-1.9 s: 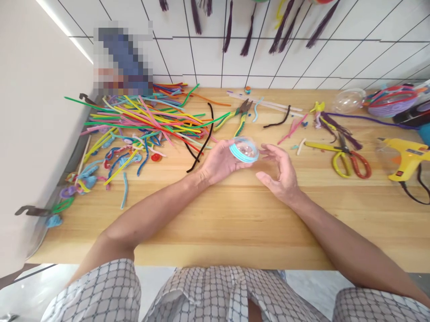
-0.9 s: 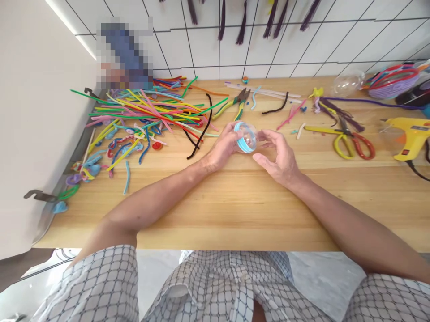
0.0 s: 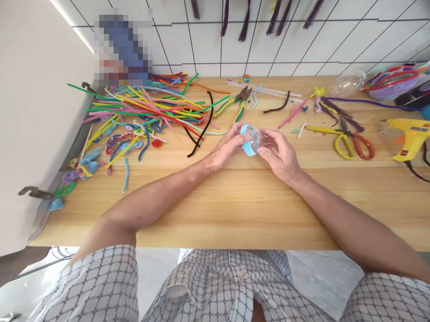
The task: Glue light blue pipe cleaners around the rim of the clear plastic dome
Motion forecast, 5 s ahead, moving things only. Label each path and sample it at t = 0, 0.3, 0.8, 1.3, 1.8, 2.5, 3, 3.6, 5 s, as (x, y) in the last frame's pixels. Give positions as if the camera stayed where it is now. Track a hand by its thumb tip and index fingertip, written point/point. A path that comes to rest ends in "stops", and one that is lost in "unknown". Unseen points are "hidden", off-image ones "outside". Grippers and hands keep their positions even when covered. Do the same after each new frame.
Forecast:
left hand: (249, 135)/(250, 127) (249, 135)/(250, 127) (249, 135)/(250, 126) (257, 147)/(254, 126) (258, 152)/(256, 129) (258, 152)/(256, 129) (256, 153)/(255, 128) (257, 156)/(264, 131) (247, 130)/(247, 126)
right hand: (256, 150)/(257, 132) (253, 153)/(257, 132) (257, 148)/(258, 132) (255, 152)/(262, 130) (249, 157)/(257, 133) (249, 157)/(257, 134) (250, 156)/(257, 133) (249, 160)/(253, 133) (253, 153)/(255, 134)

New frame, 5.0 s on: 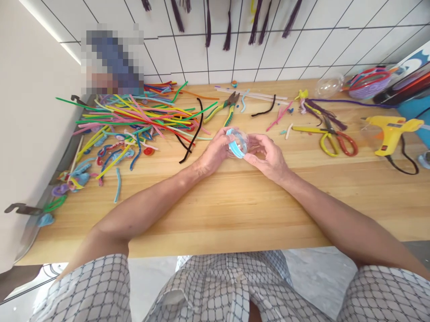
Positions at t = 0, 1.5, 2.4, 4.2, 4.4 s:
dark purple pipe cleaner: (351, 102) (351, 102) (351, 102) hidden (339, 41)
left hand: (235, 134)/(236, 129) (240, 147)/(238, 132) unknown
right hand: (242, 155)/(244, 137) (242, 156)/(242, 135) (255, 154)/(247, 159) unknown

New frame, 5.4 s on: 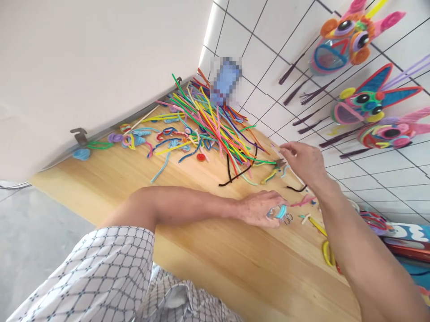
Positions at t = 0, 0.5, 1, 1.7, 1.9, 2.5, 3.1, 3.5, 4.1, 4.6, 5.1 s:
dark purple pipe cleaner: (261, 148) hidden hidden hidden hidden (243, 136) stops
long light blue pipe cleaner: hidden (231, 114) (248, 129) (302, 176) (306, 179) (317, 201) (319, 204) (315, 200) (290, 184) stops
left hand: (278, 223)/(288, 207) (282, 229)/(291, 211) (280, 228)/(290, 212) (276, 219)/(286, 205) (276, 219)/(287, 208) (275, 219)/(286, 207) (275, 220)/(287, 207) (275, 220)/(287, 206) (280, 209)/(281, 195) (279, 222)/(287, 204) (279, 224)/(289, 208)
right hand: (282, 151)/(278, 149) (240, 125)/(239, 130) (261, 136)/(260, 140) (292, 220)/(293, 219) (283, 224)/(284, 225) (285, 224)/(285, 224) (286, 218)/(284, 217) (287, 216)/(283, 219) (303, 225)/(311, 222) (267, 222)/(288, 209) (268, 221)/(285, 208)

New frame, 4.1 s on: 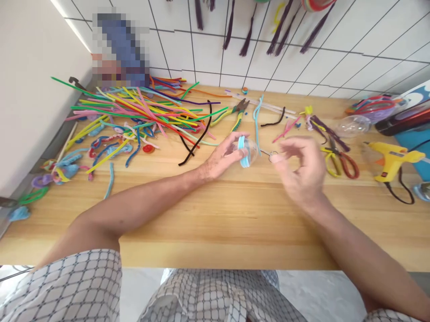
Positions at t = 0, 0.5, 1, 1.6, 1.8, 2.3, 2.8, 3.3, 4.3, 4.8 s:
clear plastic dome with light blue rim: (246, 151) (248, 155) (249, 157) (249, 158) (250, 159) (251, 159) (253, 156) stops
left hand: (248, 153)/(249, 138) (252, 167)/(256, 143) (253, 169)/(259, 147) (253, 170)/(259, 146) (254, 172)/(261, 146) (254, 172)/(262, 149) (255, 170)/(257, 144) (258, 178)/(262, 146) (257, 174)/(255, 137) (255, 172)/(252, 145)
right hand: (273, 156)/(280, 146) (246, 173)/(259, 148) (247, 172)/(257, 149) (247, 173)/(256, 148) (246, 173)/(256, 149) (248, 172)/(256, 149) (254, 167)/(258, 149) (256, 165)/(258, 150) (258, 167)/(259, 156) (262, 160)/(262, 148)

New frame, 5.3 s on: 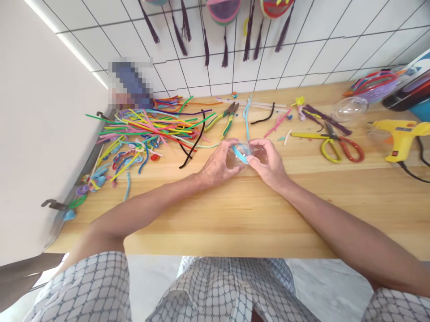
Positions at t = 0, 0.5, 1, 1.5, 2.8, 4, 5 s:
clear plastic dome with light blue rim: (241, 153) (238, 155) (238, 152) (239, 154) (240, 163) (236, 157) (237, 158)
long light blue pipe cleaner: (247, 122) (247, 122) (247, 122) (247, 122) (247, 122) (247, 116) (238, 115)
left hand: (243, 167)/(239, 143) (232, 162)/(232, 148) (229, 159)/(232, 145) (233, 158)/(234, 148) (235, 178)/(241, 151) (238, 173)/(235, 145) (237, 174)/(236, 145)
right hand: (245, 157)/(250, 145) (247, 159)/(247, 145) (246, 163)/(249, 145) (247, 163)/(248, 144) (261, 159)/(245, 145) (262, 149)/(255, 137) (242, 170)/(244, 145)

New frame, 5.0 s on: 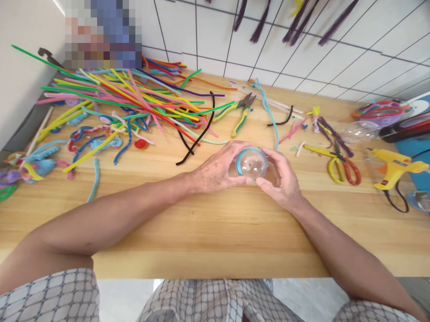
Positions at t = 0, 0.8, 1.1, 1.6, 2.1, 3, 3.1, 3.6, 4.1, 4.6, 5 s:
left hand: (252, 185)/(255, 149) (251, 185)/(258, 153) (245, 181)/(256, 152) (253, 186)/(253, 148) (253, 181)/(252, 149) (247, 162)/(251, 145) (248, 162)/(252, 145) (251, 167)/(248, 146) (248, 162)/(248, 146) (254, 177)/(249, 147) (252, 164)/(248, 151)
right hand: (254, 179)/(261, 150) (253, 178)/(262, 156) (254, 177)/(262, 154) (254, 175)/(263, 156) (256, 173)/(261, 152) (260, 169)/(263, 150) (262, 168)/(264, 150) (257, 171)/(262, 151) stops

